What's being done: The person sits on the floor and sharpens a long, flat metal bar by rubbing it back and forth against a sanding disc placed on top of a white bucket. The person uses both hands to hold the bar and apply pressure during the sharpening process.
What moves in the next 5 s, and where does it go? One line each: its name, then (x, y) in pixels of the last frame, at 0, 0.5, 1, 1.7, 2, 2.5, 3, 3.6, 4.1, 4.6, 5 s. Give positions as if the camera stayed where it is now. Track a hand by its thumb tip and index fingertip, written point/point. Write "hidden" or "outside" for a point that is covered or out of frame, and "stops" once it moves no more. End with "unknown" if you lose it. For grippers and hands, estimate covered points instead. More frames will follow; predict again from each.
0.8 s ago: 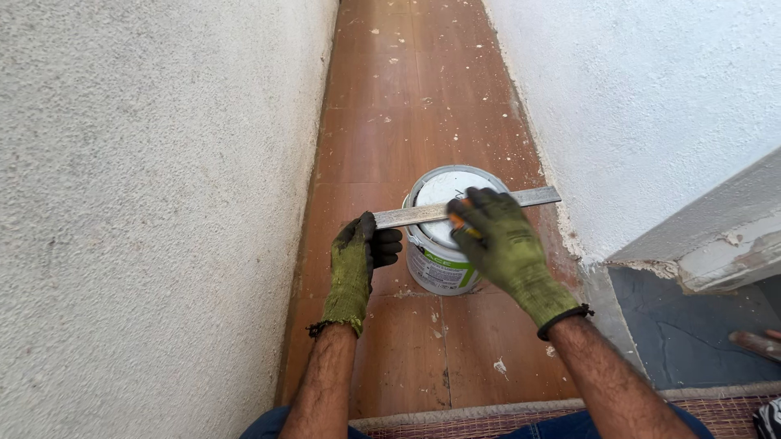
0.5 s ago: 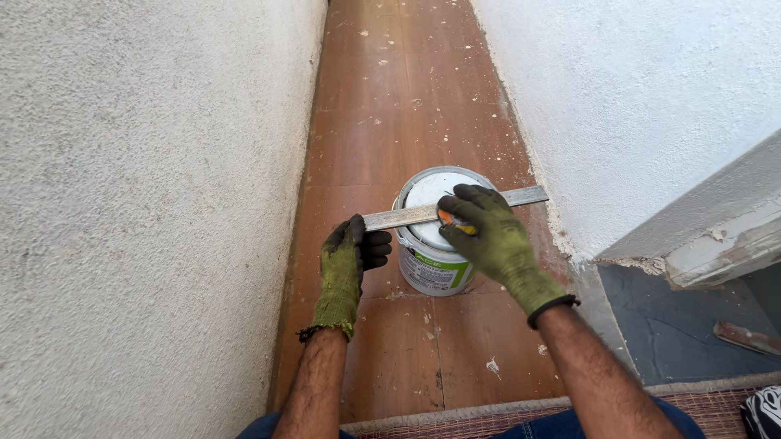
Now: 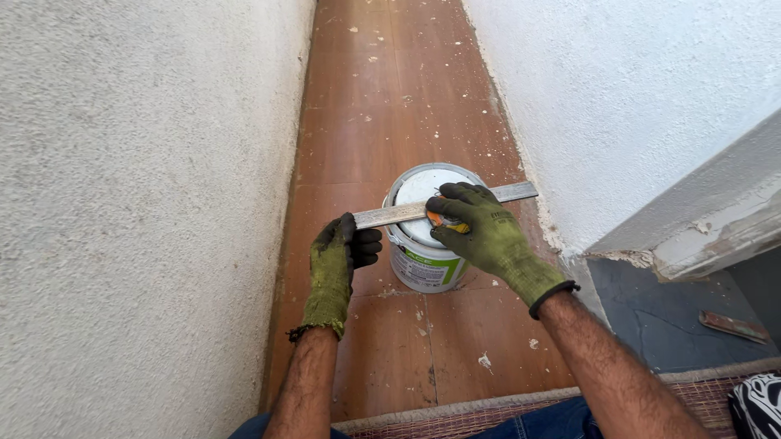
orange sanding block: (448, 215) (456, 207) (417, 220) (385, 231) (442, 211) (477, 211) (423, 216) (437, 209) (406, 219) (415, 207) (438, 202)
right hand: (438, 236)/(435, 206) (434, 221)/(437, 193) (399, 239)/(400, 209) (376, 241)/(376, 208) (424, 226)/(427, 198) (464, 225)/(470, 197) (407, 229)/(416, 199) (412, 223)/(422, 196) (393, 241)/(398, 206) (402, 223)/(409, 196) (413, 218)/(422, 194)

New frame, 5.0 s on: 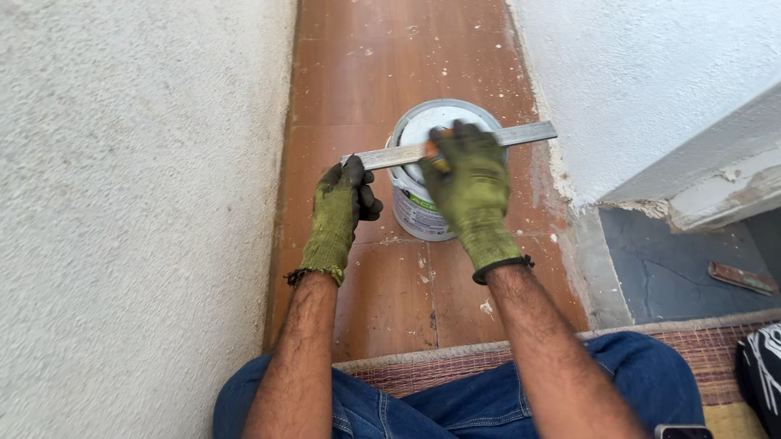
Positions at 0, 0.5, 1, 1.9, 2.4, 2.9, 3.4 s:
orange sanding block: (444, 146) (418, 153) (442, 148) (445, 160) (474, 142) (464, 142) (507, 140)
left hand: (353, 159)/(368, 180) (356, 158)/(365, 182) (353, 159)/(366, 181) (374, 166)/(342, 127) (379, 169)/(387, 144) (456, 158)/(436, 135) (454, 171)/(436, 134)
right hand: (415, 165)/(426, 138) (394, 172)/(403, 138) (418, 167)/(423, 136) (430, 172)/(438, 139) (446, 161)/(453, 131) (457, 167)/(451, 131) (485, 158)/(487, 126)

